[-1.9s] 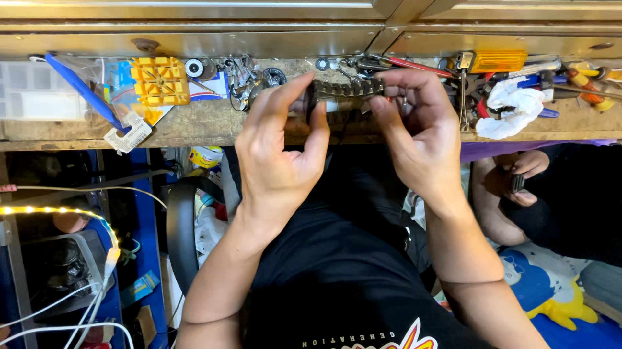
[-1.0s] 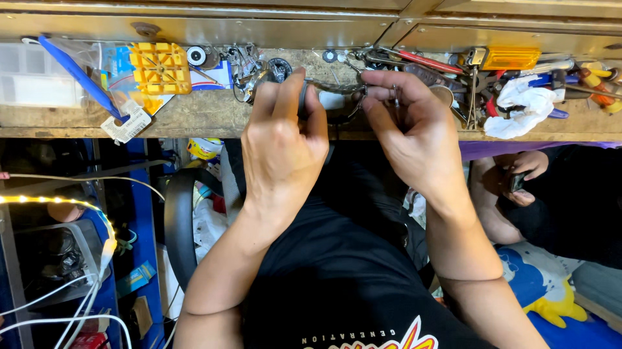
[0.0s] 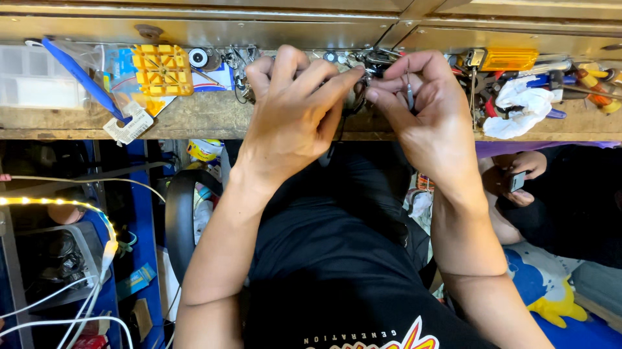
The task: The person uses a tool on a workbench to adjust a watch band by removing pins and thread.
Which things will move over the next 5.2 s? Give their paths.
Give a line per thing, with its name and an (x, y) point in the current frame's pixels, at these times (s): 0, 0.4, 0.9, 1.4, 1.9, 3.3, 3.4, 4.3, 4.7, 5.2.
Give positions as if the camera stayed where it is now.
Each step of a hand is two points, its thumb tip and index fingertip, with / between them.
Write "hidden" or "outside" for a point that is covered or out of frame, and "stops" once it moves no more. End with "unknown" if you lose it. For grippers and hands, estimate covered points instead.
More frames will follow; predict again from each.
metal link wristwatch: (354, 95) (357, 94) (355, 82) (352, 95) (355, 95) (343, 112) (341, 119) (336, 118) (330, 118) (328, 118)
thin metal watch tool: (409, 95) (414, 93) (410, 91) (405, 92) (408, 87) hidden hidden hidden (348, 107) (341, 109)
left hand: (336, 92)/(361, 72) (343, 82)/(354, 68) (354, 88)/(353, 71) (347, 79)/(360, 65) (345, 81)/(360, 67) (309, 110)/(325, 105) (309, 125)/(325, 110) (321, 111)/(321, 114) stops
right hand: (370, 90)/(389, 73) (375, 90)/(400, 82) (368, 85)/(381, 70) (361, 91)/(376, 60) (364, 90)/(400, 79) (384, 98)/(370, 95) (384, 98)/(372, 95) (376, 112)/(342, 96) (364, 97)/(347, 96) (353, 101)/(337, 100)

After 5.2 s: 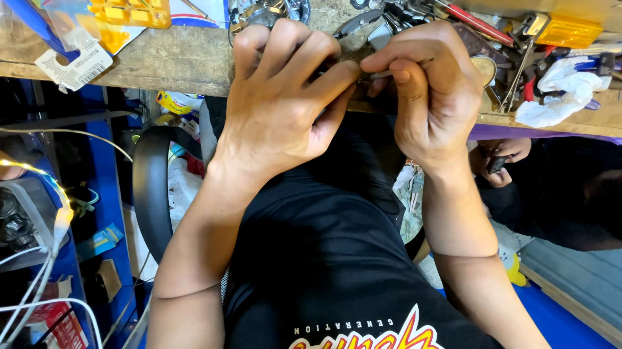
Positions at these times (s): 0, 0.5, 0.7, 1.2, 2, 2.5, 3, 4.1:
right hand: (409, 65)/(373, 59) (405, 67)/(371, 59) (404, 64)/(370, 60) (400, 58)/(374, 58) (403, 61)/(375, 61) (404, 57)/(377, 60) (396, 66)/(372, 68) (401, 65)/(375, 64)

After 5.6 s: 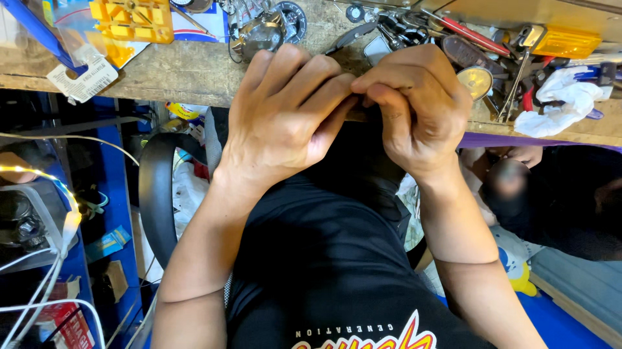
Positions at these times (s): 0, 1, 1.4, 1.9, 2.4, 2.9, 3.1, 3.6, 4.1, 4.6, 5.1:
left hand: (352, 85)/(349, 85) (347, 85)/(344, 87) (351, 84)/(343, 86) (344, 88)/(342, 91) (343, 88)/(344, 89) (344, 88)/(350, 87) (343, 87)/(347, 90) (341, 87)/(343, 92) (343, 86)/(347, 89) (342, 91)/(348, 92) (337, 87)/(348, 93)
right hand: (382, 81)/(362, 80) (390, 77)/(365, 77) (382, 82)/(364, 81) (384, 79)/(366, 79) (388, 76)/(367, 76) (392, 106)/(364, 88) (395, 103)/(364, 86) (363, 106)/(363, 94) (360, 105)/(371, 86) (372, 94)/(374, 91) (372, 91)/(372, 86)

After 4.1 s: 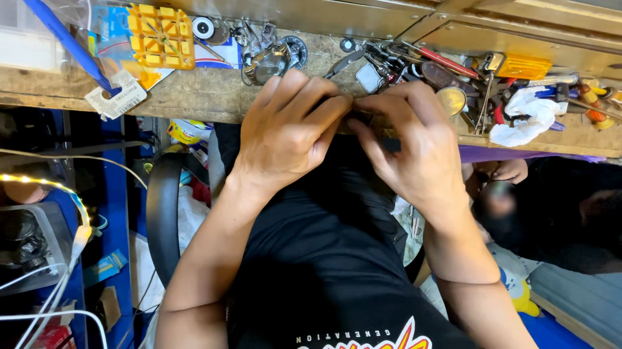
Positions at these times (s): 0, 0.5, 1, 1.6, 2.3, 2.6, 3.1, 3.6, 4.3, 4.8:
metal link wristwatch: (354, 112) (351, 111) (353, 106) (356, 102) (357, 101) (357, 98) (374, 53) (365, 81) (349, 92) (339, 94)
left hand: (340, 102)/(344, 104) (339, 106)/(345, 107) (335, 102)/(345, 107) (344, 98)/(351, 99) (349, 98)/(348, 98) (343, 96)/(351, 84) (334, 89)/(341, 78) (331, 93)/(332, 67) (294, 100)/(298, 80) (276, 101)/(279, 87)
right hand: (355, 118)/(363, 101) (364, 109)/(366, 106) (365, 106)/(365, 102) (365, 102)/(366, 97) (368, 101)/(370, 96) (387, 101)/(387, 94) (447, 84)/(442, 76) (519, 73)/(516, 65) (485, 98)/(495, 74) (507, 87)/(497, 76)

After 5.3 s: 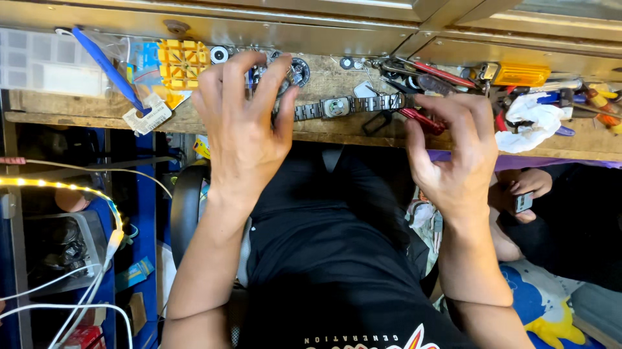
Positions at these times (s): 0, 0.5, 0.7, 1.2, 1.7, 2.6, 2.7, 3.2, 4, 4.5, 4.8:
thin metal watch tool: hidden hidden hidden (408, 129) (355, 119) (350, 122) (349, 122) (348, 123) (371, 124) (380, 124) (375, 108)
white plastic watch spacer ring: hidden hidden hidden hidden hidden hidden hidden (340, 107) (340, 107) (345, 100) (349, 80)
left hand: (292, 84)/(290, 60) (287, 86)/(291, 62) (323, 107)/(316, 91) (333, 113)/(331, 94) (331, 107)/(337, 98) (328, 107)/(335, 116) (329, 107)/(334, 116) (331, 108)/(334, 114) (332, 104)/(337, 97) (342, 97)/(343, 69) (331, 106)/(325, 79)
right hand: (414, 116)/(421, 98) (410, 109)/(415, 95) (448, 123)/(435, 93) (405, 128)/(412, 117) (362, 124)/(363, 115) (358, 126)/(362, 122) (357, 126)/(359, 124) (353, 127)/(358, 123) (368, 123)/(370, 120) (367, 102)/(360, 94) (370, 82)/(362, 70)

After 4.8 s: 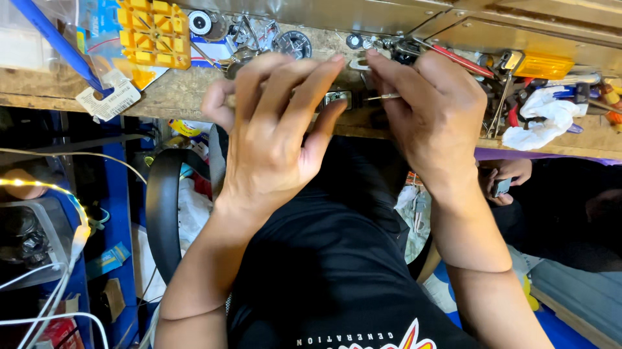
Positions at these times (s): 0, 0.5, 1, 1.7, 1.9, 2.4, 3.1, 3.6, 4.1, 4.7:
metal link wristwatch: (338, 100) (338, 100) (352, 93) (395, 67) (402, 46) outside outside (400, 22) (416, 36) (390, 39)
thin metal watch tool: (387, 97) (376, 112) (393, 99) (452, 92) (457, 83) (452, 81) hidden hidden (438, 113) (441, 129)
left hand: (340, 95)/(337, 63) (311, 113)/(308, 90) (332, 151)/(330, 142) (380, 83)/(404, 108) (387, 61)/(419, 25) (384, 13)/outside outside outside/(411, 6) (399, 12)/(436, 20) (379, 15)/(422, 24)
right hand: (382, 66)/(374, 51) (357, 110)/(361, 86) (362, 101)/(372, 74) (398, 74)/(425, 50) (391, 84)/(447, 30) (406, 83)/(430, 64) (411, 90)/(410, 91) (419, 106)/(397, 86) (394, 122)/(393, 119) (403, 121)/(405, 112)

